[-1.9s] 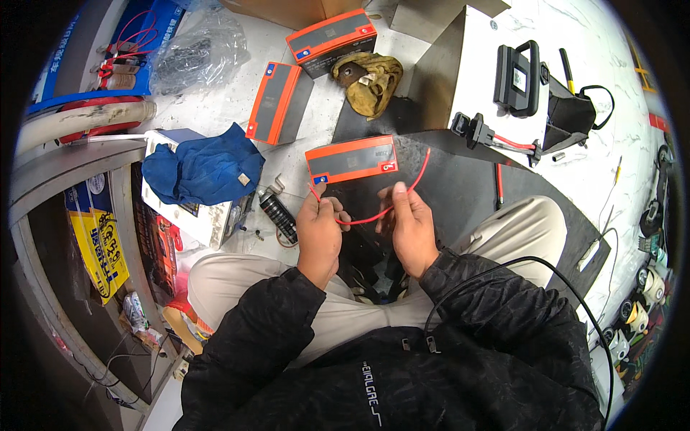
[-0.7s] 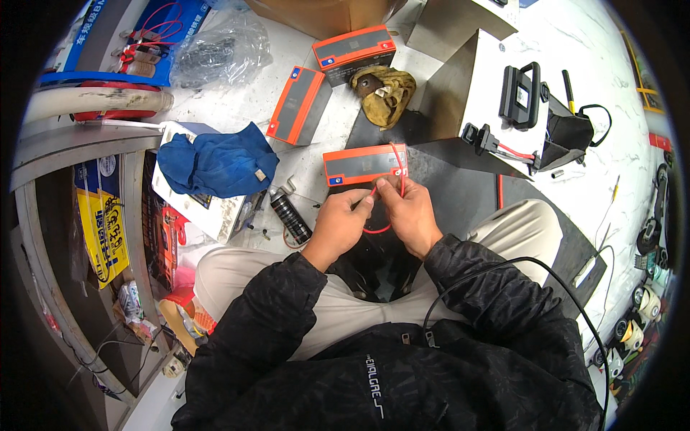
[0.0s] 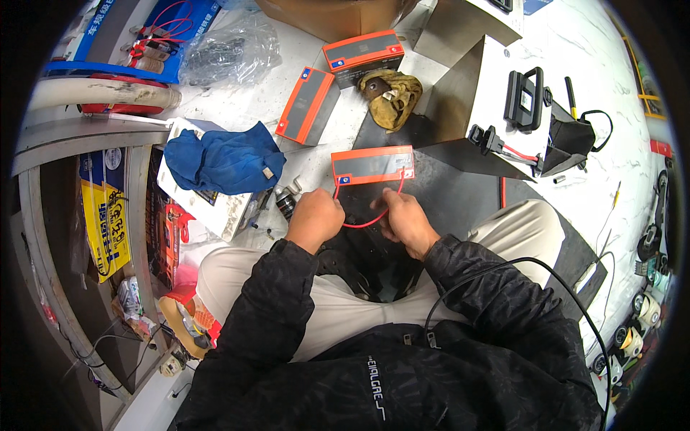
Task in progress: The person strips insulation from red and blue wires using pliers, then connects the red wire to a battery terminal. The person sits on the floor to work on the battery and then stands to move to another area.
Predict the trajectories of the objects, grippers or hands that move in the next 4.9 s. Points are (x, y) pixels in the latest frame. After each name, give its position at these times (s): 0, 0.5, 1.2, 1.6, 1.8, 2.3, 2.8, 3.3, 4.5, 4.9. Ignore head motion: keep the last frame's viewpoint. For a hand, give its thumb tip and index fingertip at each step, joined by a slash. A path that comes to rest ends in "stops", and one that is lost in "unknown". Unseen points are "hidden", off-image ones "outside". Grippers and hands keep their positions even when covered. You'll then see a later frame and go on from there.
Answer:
short red wire: (373, 222) (367, 224) (368, 220) (378, 208) (377, 212) stops
left hand: (337, 203)/(328, 210) (337, 204)/(329, 208) (344, 189)/(328, 196) (343, 189)/(332, 190) (343, 193)/(333, 198) (346, 193)/(334, 197) unknown

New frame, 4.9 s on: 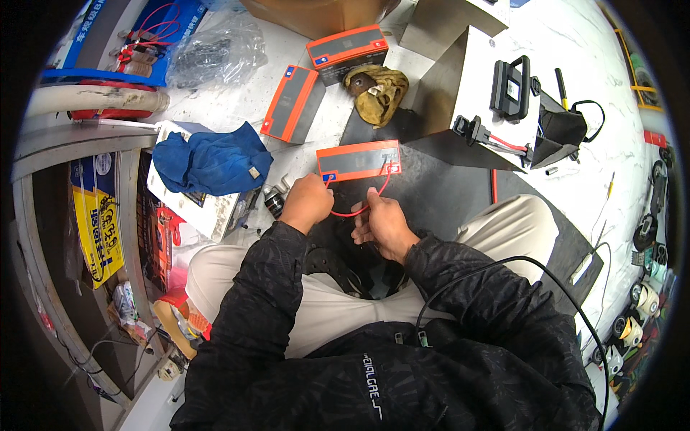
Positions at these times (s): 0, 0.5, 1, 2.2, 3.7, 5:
short red wire: (362, 211) (360, 219) (361, 214) (363, 211) (336, 92) (336, 108)
left hand: (330, 194)/(320, 197) (330, 194)/(320, 196) (332, 194)/(321, 194) (334, 192)/(322, 195) (301, 114)/(309, 111) (367, 98)/(362, 105)
right hand: (372, 192)/(355, 214) (370, 197)/(357, 219) (373, 193)/(360, 216) (374, 189)/(361, 210) (313, 96)/(315, 96) (330, 92)/(338, 89)

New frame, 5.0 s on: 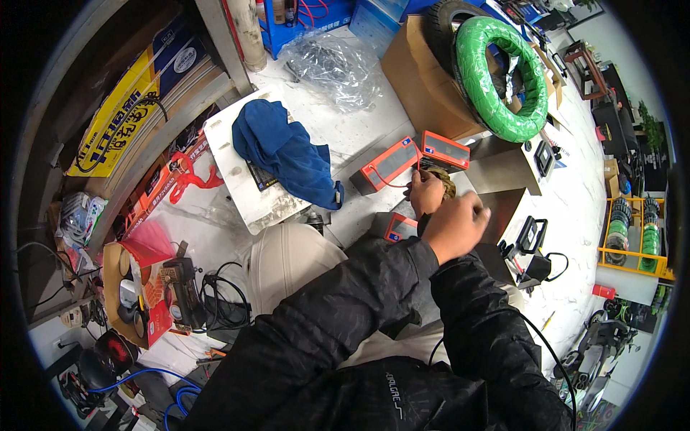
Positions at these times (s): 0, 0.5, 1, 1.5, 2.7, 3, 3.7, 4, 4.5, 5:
short red wire: (408, 186) (403, 186) (402, 183) (402, 182) (467, 156) (477, 169) (473, 170) (477, 168) (478, 162) (452, 182)
left hand: (486, 210)/(474, 209) (503, 221)/(491, 223) (505, 219)/(493, 220) (504, 219)/(492, 220) (504, 215)/(493, 216) (507, 217)/(496, 219) (503, 214)/(493, 213) (504, 213)/(491, 216) stops
right hand: (414, 173)/(416, 174) (411, 169)/(412, 171) (410, 168)/(408, 172) (413, 166)/(410, 170) (471, 151)/(465, 151) (487, 163)/(483, 163) (485, 170)/(481, 163) (490, 165)/(486, 165) (486, 159)/(485, 158) (461, 179)/(466, 182)

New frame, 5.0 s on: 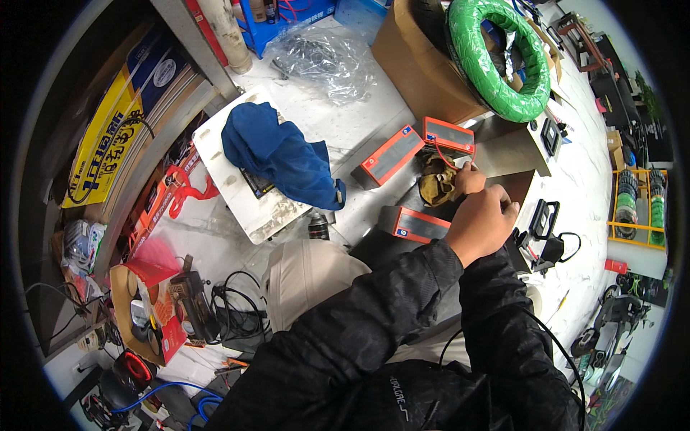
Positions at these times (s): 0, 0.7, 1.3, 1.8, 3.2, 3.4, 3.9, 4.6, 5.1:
short red wire: (457, 168) (455, 168) (454, 168) (454, 167) (532, 173) (587, 252) (531, 413) (584, 370) (640, 329)
left hand: (515, 208)/(503, 211) (515, 212)/(502, 216) (515, 210)/(501, 213) (514, 204)/(502, 208) (515, 307)/(504, 303) (470, 416)/(454, 410) (644, 326)/(603, 310) (522, 332)/(502, 319) (606, 217)/(592, 214)
right hand: (467, 164)/(472, 166) (456, 169)/(455, 170) (471, 164)/(465, 170) (472, 158)/(465, 167) (543, 175)/(531, 176) (587, 265)/(582, 259) (532, 412)/(530, 410) (591, 363)/(586, 361) (644, 329)/(640, 324)

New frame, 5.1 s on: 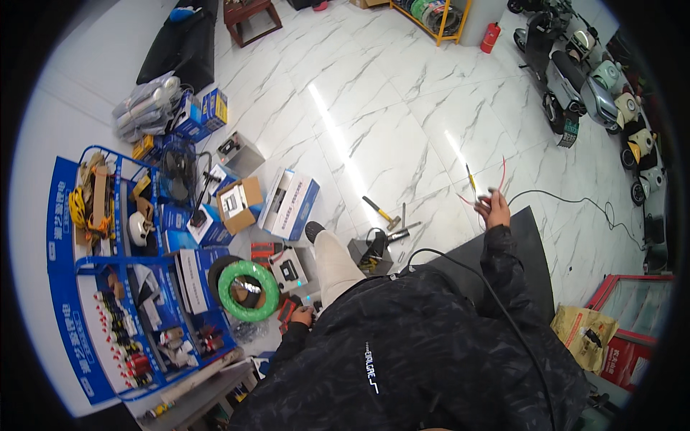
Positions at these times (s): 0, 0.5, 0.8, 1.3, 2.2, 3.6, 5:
short red wire: (487, 204) (322, 75) (247, 73) (185, 92) (243, 217) (253, 236) (254, 241)
left hand: (312, 307)/(311, 310) (246, 240)/(248, 245) (248, 254)/(251, 257) (349, 270)/(356, 274) (295, 210)/(296, 213) (278, 201)/(276, 204) (277, 201)/(276, 203)
right hand: (495, 193)/(488, 190) (333, 60)/(323, 62) (251, 56)/(244, 62) (183, 80)/(180, 88) (237, 219)/(240, 222) (249, 238)/(249, 237) (254, 244)/(254, 243)

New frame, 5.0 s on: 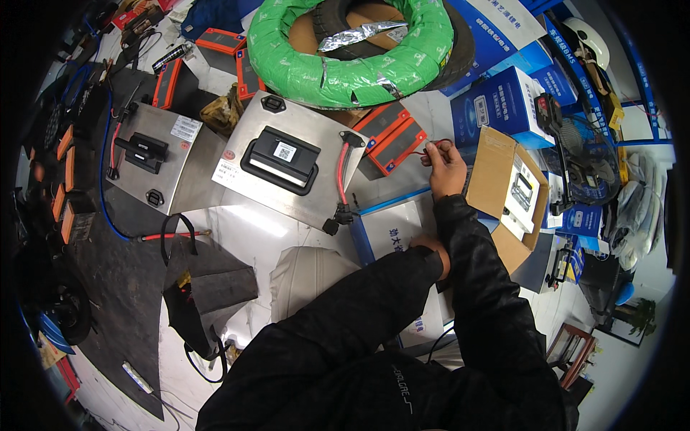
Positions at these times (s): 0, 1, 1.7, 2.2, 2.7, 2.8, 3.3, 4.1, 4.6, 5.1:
short red wire: (433, 151) (439, 158) (434, 152) (432, 151) (432, 148) (428, 157) (428, 166) (423, 176) stops
left hand: (443, 264)/(441, 251) (442, 261)/(439, 253) (441, 264)/(439, 254) (440, 267)/(439, 256) (440, 273)/(438, 263) (440, 273)/(439, 262) (434, 278)/(432, 271) (427, 285)/(424, 281) stops
right hand: (429, 146)/(429, 147) (421, 143)/(417, 139) (396, 155)/(398, 153) (395, 158)/(396, 156) (430, 140)/(431, 139) (429, 144)/(429, 144) (428, 158)/(426, 169) (426, 166)/(425, 177) stops

